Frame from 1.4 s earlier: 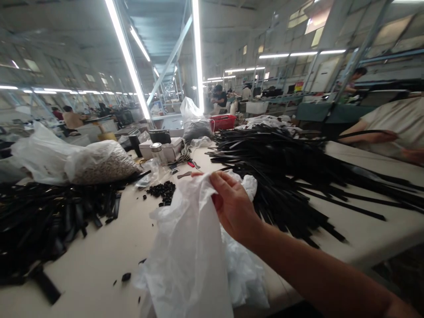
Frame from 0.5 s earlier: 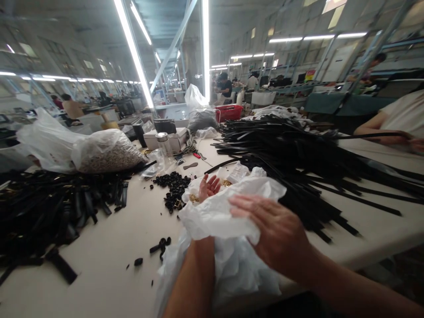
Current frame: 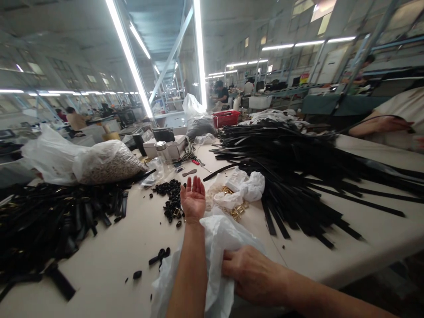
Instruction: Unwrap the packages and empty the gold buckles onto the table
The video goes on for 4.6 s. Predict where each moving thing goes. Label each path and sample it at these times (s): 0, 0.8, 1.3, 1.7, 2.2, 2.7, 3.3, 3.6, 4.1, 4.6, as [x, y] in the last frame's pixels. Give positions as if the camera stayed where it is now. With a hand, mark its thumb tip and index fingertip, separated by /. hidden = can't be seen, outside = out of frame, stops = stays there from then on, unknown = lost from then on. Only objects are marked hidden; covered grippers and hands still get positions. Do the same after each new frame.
white tissue buckle package: hidden hidden [243, 179] [238, 184] [235, 180] [215, 191] [212, 194] [214, 192] [222, 192] [226, 195]
left hand: [182, 185]/[189, 179] [268, 174]/[269, 173] [199, 192]/[203, 193] [232, 198]/[234, 201] [228, 196]/[231, 197] [207, 190]/[216, 190] [216, 202]/[212, 196] [215, 195]/[210, 190] unknown

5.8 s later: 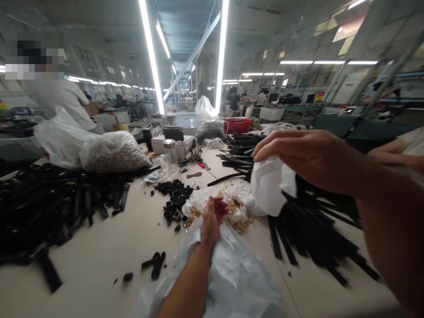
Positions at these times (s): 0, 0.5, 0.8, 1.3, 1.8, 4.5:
white tissue buckle package: [270, 184] [221, 251] [222, 280] [213, 261] [217, 283] hidden
right hand: [268, 155]/[256, 166] outside outside [205, 305]/[192, 279] outside/[201, 271] [215, 293]/[210, 263]

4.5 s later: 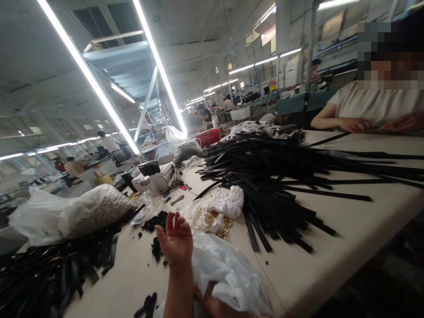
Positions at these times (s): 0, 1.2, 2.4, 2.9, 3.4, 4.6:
white tissue buckle package: [220, 200] [220, 200] [190, 218] [180, 222] [188, 219] [188, 208]
left hand: [158, 223]/[171, 214] [182, 224]/[181, 218] [182, 222]/[187, 218] [192, 222]/[184, 221] [186, 223]/[182, 217] [196, 222]/[195, 216]
right hand: [194, 307]/[190, 279] [195, 231]/[191, 228] [197, 224]/[192, 225] [185, 223]/[187, 220] [196, 204]/[190, 191] [175, 189]/[182, 193]

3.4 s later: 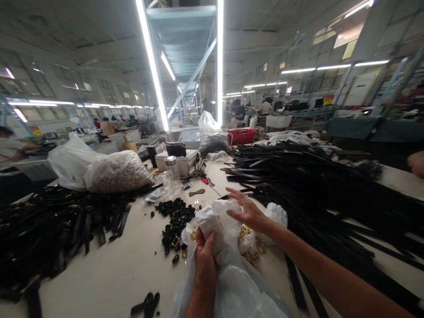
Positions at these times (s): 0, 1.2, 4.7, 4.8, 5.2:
white tissue buckle package: [213, 224] [224, 215] [261, 306] [261, 306] hidden
left hand: [213, 231]/[205, 218] [227, 235]/[223, 224] [161, 232]/[176, 224] [161, 233]/[176, 226] [217, 238]/[228, 234]
right hand: [229, 212]/[224, 193] [218, 188]/[222, 195] unknown

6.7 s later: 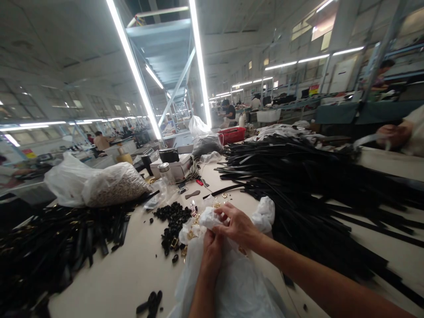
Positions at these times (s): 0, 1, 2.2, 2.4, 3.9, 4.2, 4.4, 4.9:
white tissue buckle package: [212, 221] [215, 219] [222, 198] [223, 192] outside [226, 312] [230, 305] [219, 313]
left hand: [223, 225]/[224, 217] [217, 224]/[216, 215] [219, 226]/[217, 223] [220, 225]/[217, 221] [198, 219]/[210, 220] [192, 221]/[200, 221] [179, 218]/[184, 215] outside
right hand: [215, 227]/[214, 216] [216, 228]/[207, 212] [220, 166]/[222, 173] [220, 159]/[221, 165] outside outside/[204, 300] outside outside/[193, 311]

